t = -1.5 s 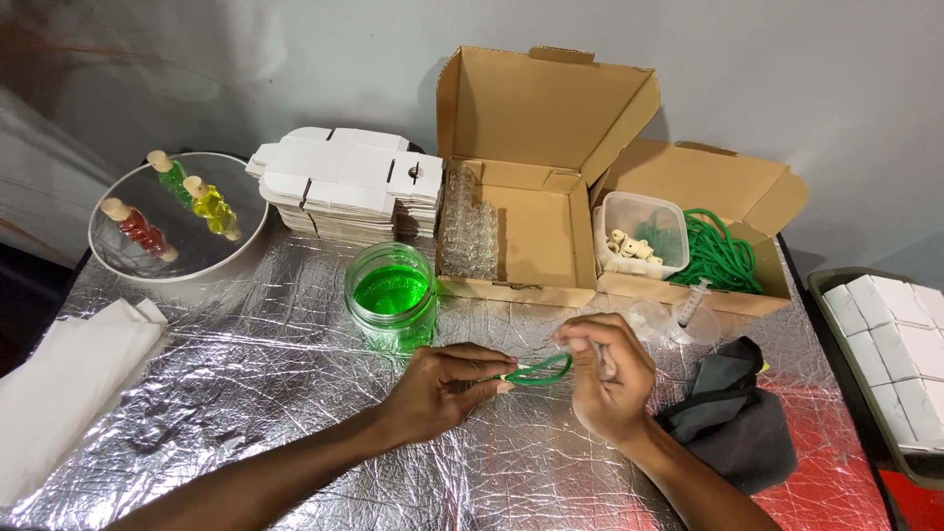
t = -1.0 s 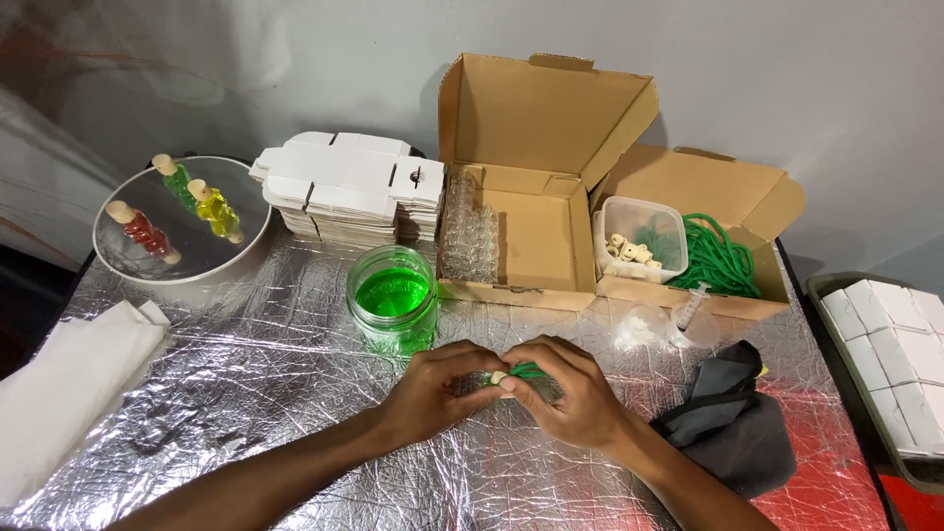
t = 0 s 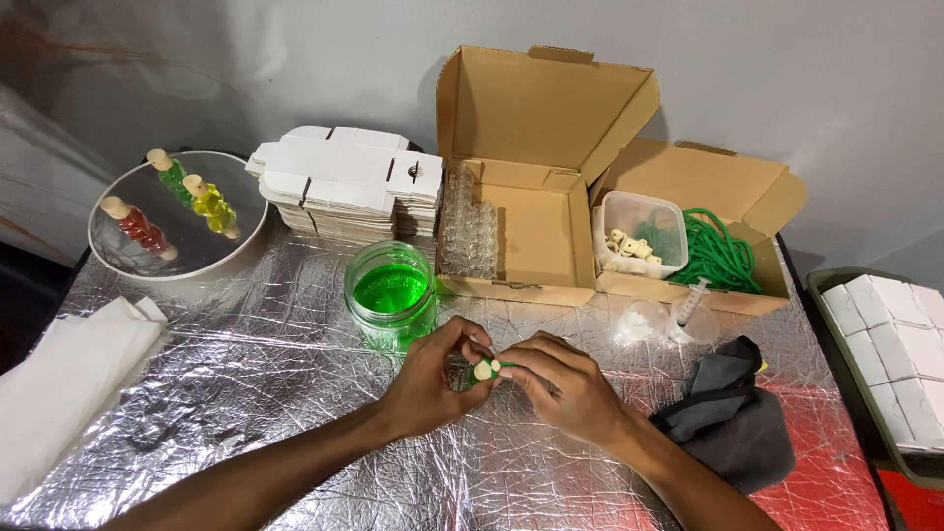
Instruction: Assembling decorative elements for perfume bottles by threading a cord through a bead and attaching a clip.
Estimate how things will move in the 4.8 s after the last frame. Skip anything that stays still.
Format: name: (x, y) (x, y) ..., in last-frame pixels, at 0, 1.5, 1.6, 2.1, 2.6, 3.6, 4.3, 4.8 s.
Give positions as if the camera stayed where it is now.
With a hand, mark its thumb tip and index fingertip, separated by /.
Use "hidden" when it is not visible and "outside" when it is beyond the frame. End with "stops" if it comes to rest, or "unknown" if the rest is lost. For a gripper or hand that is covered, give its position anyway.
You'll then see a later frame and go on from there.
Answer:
small green perfume bottle with wooden cap and green cord: (481, 373) (482, 359) (486, 359) (512, 358) (521, 342) (501, 360) (498, 377) (498, 381)
left hand: (495, 385)/(489, 350) (499, 375)/(506, 351) (497, 382)/(504, 354) (498, 391)/(504, 344) (497, 400)/(506, 349) (503, 388)/(505, 351) (496, 402)/(478, 381) (504, 396)/(480, 389)
right hand: (507, 377)/(499, 355) (512, 358)/(504, 343) (506, 365)/(501, 344) (530, 342)/(525, 338) (534, 328)/(533, 326) (510, 367)/(508, 348) (504, 383)/(503, 367) (510, 384)/(501, 361)

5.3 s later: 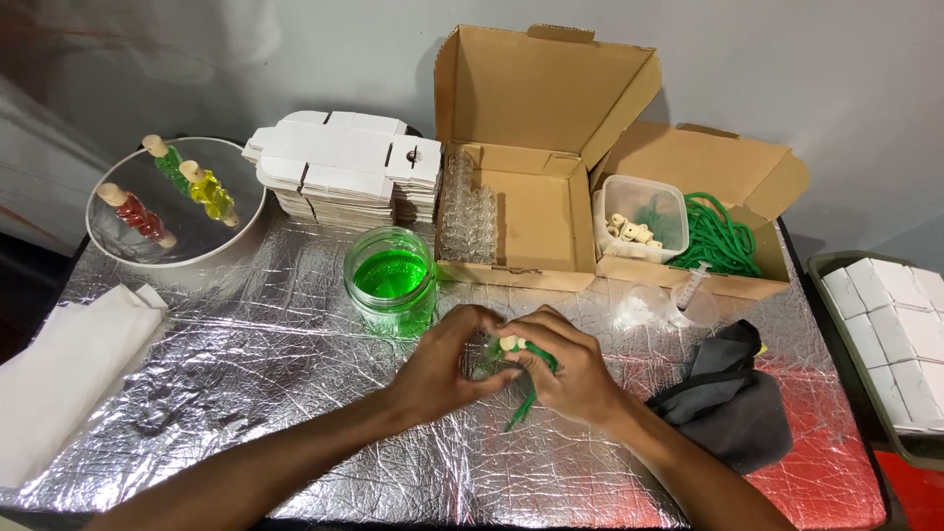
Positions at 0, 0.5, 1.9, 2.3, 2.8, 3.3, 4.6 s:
left hand: (512, 377)/(495, 338) (508, 378)/(501, 341) (513, 370)/(513, 351) (511, 370)/(506, 347) (512, 368)/(507, 348) (508, 363)/(502, 337) (498, 348)/(503, 335)
right hand: (508, 353)/(498, 336) (513, 354)/(499, 339) (517, 341)/(513, 347) (512, 347)/(506, 346) (522, 345)/(507, 340) (558, 330)/(539, 331) (484, 393)/(503, 367)

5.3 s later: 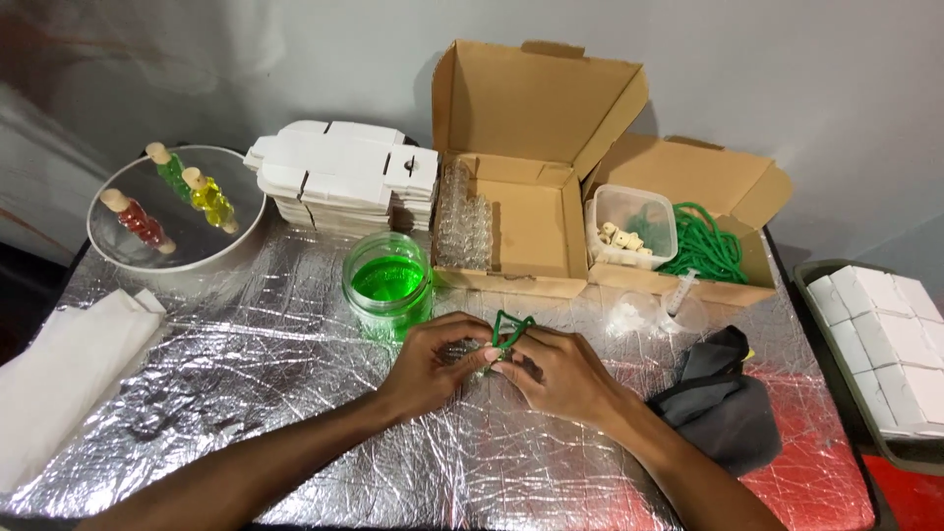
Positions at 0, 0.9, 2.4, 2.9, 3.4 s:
small green perfume bottle with wooden cap and green cord: (494, 354) (502, 331) stops
left hand: (494, 354)/(498, 346) (502, 364)/(501, 313) (475, 406)/(473, 409) (475, 405)/(474, 410) (477, 413)/(499, 439)
right hand: (497, 367)/(499, 357) (512, 342)/(512, 317) (509, 343)/(520, 346) (511, 349)/(524, 357) (525, 359)/(523, 360)

